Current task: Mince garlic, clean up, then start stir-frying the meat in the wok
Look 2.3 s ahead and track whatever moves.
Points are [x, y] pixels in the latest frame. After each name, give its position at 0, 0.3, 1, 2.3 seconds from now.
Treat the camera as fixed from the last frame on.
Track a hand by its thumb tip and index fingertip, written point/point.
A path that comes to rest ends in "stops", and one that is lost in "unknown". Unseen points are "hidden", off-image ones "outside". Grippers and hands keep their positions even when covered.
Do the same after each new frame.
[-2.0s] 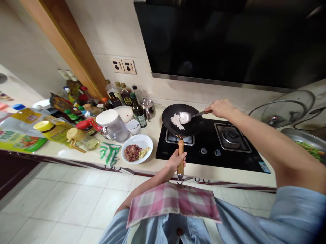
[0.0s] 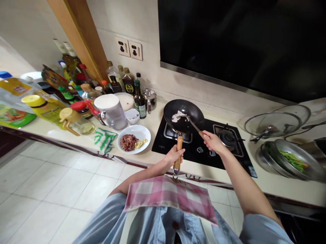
metal spatula with wooden handle: [194, 126] [192, 128] [191, 127] [195, 133]
left hand: [185, 148]/[182, 148] [186, 148]/[181, 148] [186, 148]/[181, 148] [72, 122]/[71, 125]
right hand: [203, 135]/[201, 131] [201, 136]/[199, 132] [200, 134]/[199, 130] [197, 143]/[200, 140]

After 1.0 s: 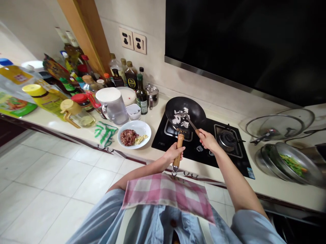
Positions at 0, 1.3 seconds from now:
metal spatula with wooden handle: [193, 125] [196, 131]
left hand: [186, 146]/[182, 146] [73, 114]/[73, 117]
right hand: [201, 133]/[200, 129] [198, 142]/[201, 138]

